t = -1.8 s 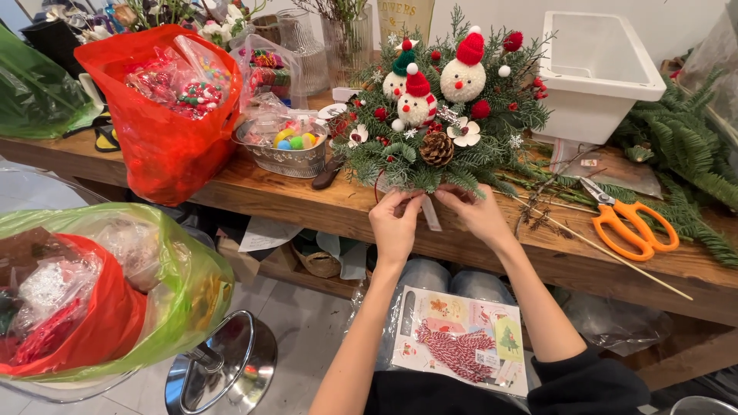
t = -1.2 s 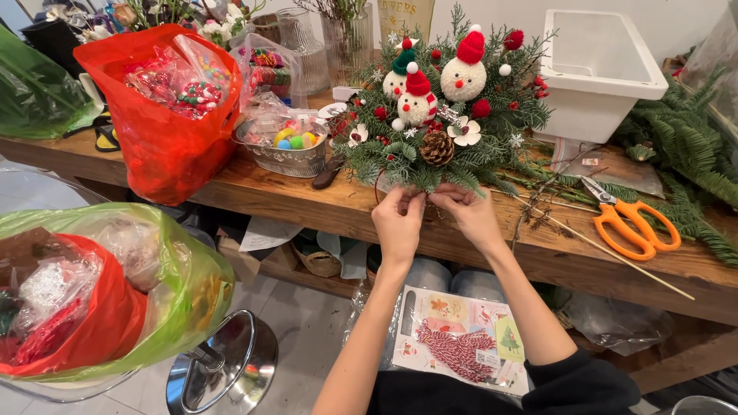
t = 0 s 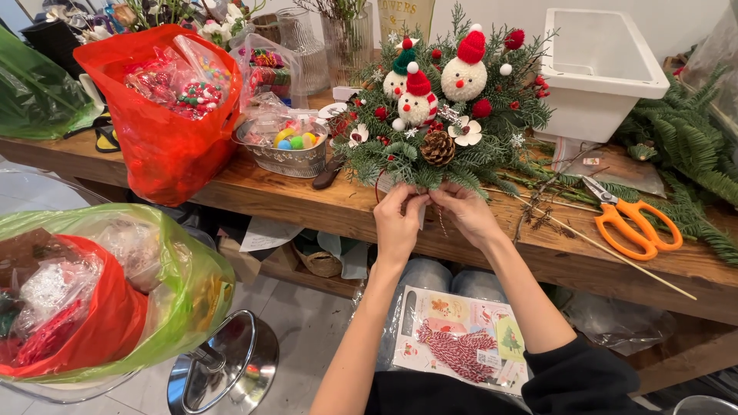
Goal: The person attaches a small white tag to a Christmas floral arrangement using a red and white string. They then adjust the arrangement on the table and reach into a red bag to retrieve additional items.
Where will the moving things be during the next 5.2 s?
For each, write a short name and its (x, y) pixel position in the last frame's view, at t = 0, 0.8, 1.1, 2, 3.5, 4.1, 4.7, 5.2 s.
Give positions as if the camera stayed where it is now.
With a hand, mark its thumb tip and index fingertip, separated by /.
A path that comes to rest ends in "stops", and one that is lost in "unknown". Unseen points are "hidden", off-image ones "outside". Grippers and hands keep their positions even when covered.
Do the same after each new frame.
left hand: (423, 191)/(424, 197) (409, 188)/(411, 190) (412, 190)/(410, 185) (415, 186)/(417, 187) (415, 194)/(411, 189) (423, 200)/(420, 202) stops
right hand: (427, 190)/(432, 186) (421, 201)/(429, 196) (418, 205)/(427, 204) (428, 197)/(425, 196) (431, 189)/(432, 194) (429, 186)/(420, 189) (432, 194)/(432, 194) (433, 193)/(430, 195)

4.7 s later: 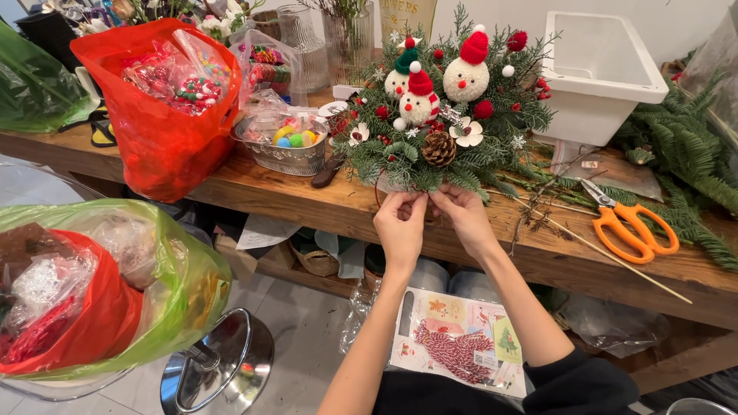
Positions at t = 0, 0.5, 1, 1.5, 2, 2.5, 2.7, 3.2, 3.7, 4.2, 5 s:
small white gift tag with string: (429, 209) (429, 205) (431, 206) (434, 206) (441, 207) (429, 204) (477, 190) stops
plastic pack of gift tags and twine: (454, 341) (454, 341) (454, 341) (454, 341) (454, 341) (454, 341) (454, 341) (454, 341) (454, 341) (489, 348) (479, 367)
left hand: (424, 197)/(423, 196) (421, 197)/(421, 200) (422, 197)/(419, 201) (425, 202)/(424, 204) (440, 213)/(433, 205) (403, 216)/(406, 210) (355, 192)/(354, 186) (366, 176)/(373, 167) (385, 186)/(390, 172) (438, 260)/(446, 253) (437, 274)/(442, 269)
right hand: (433, 193)/(432, 194) (434, 193)/(431, 195) (435, 191)/(433, 193) (435, 189)/(434, 190) (447, 194)/(436, 197) (434, 197)/(433, 191) (453, 197)/(449, 193) (466, 175)/(462, 169) (507, 154)/(506, 163) (457, 308)/(446, 300) (435, 340)/(422, 338)

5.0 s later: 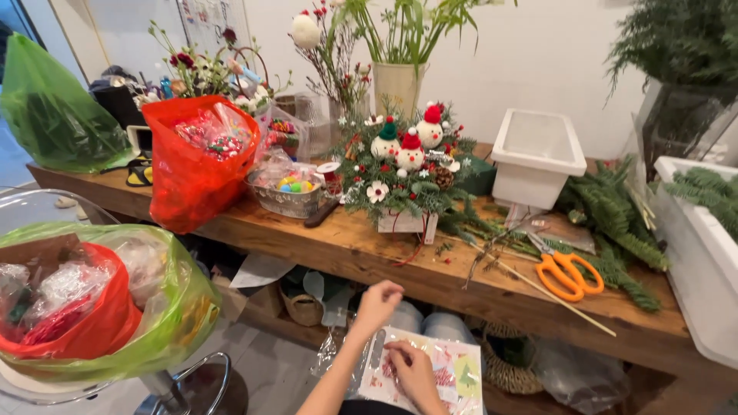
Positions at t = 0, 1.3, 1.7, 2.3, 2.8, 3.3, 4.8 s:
plastic pack of gift tags and twine: (427, 372) (433, 375) (428, 379) (425, 363) (406, 349) (426, 359) (426, 359)
left hand: (398, 295)/(403, 292) (387, 238)/(373, 216) (428, 303)/(430, 304) unknown
right hand: (393, 351)/(382, 350) (400, 353)/(391, 350) (386, 342)/(383, 347) (414, 318)/(417, 328) (425, 312)/(418, 312) (430, 261)/(445, 236) (431, 257)/(449, 218)

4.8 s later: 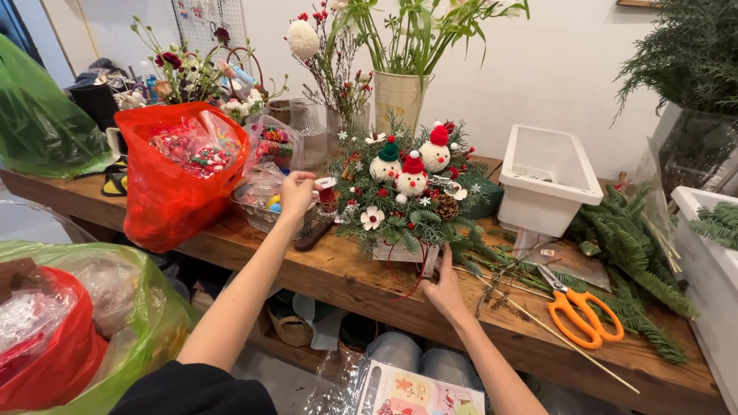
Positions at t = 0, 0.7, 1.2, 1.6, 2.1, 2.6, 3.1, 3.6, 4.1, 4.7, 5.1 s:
left hand: (311, 184)/(314, 177) (361, 245)/(358, 234) (352, 233)/(355, 228) (346, 230)/(361, 231) (345, 229)/(358, 230) (350, 229)/(359, 229) (353, 230)/(359, 229) (353, 232)/(358, 230) (352, 234)/(357, 236) (356, 237)/(363, 236) (357, 237)/(363, 235)
right hand: (424, 285)/(444, 241) (418, 285)/(442, 239) (417, 285)/(441, 241) (413, 280)/(447, 239) (421, 276)/(441, 240) (426, 279)/(430, 245) (430, 280)/(432, 249) (427, 277)/(431, 251) (433, 278)/(435, 254) stops

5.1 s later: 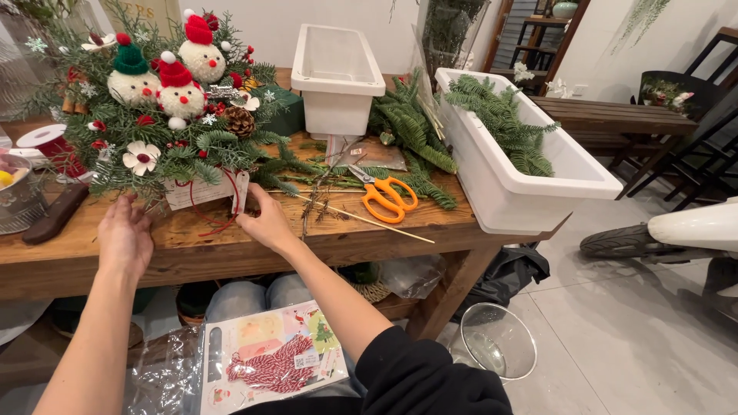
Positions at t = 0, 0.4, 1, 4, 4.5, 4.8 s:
Christmas floral arrangement with snowmen: (170, 118) (174, 125) (179, 119) (78, 163) stops
left hand: (124, 198)/(134, 193) (129, 197)/(134, 198) (126, 194)/(131, 189) outside outside outside

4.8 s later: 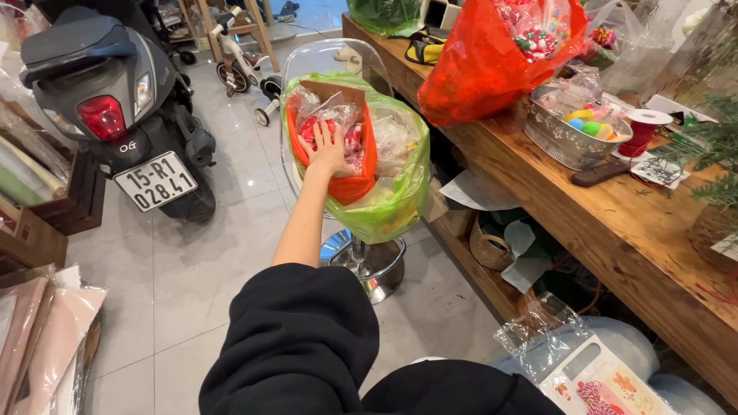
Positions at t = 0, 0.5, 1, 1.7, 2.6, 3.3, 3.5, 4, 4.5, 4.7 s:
plastic pack of gift tags and twine: (600, 388) (600, 388) (600, 388) (600, 388) (600, 388) (600, 388) (600, 388) outside stops
smaller red plastic bag of decorations: (334, 144) (318, 150) (319, 154) (331, 160) (329, 152) (335, 160) (336, 159) (338, 158) (331, 156) (330, 151)
light green plastic bag of supplies: (390, 184) (390, 184) (390, 184) (388, 170) (387, 170) (377, 183) stops
clear plastic packet of ornaments: (338, 129) (323, 131) (323, 144) (333, 140) (318, 126) (329, 124) (331, 123) (339, 121) (316, 144) (317, 139)
left hand: (360, 175)/(338, 127) (336, 182)/(327, 169) (325, 173)/(323, 172) (322, 153)/(319, 156) (335, 187)/(343, 153) (347, 170)/(340, 177) unknown

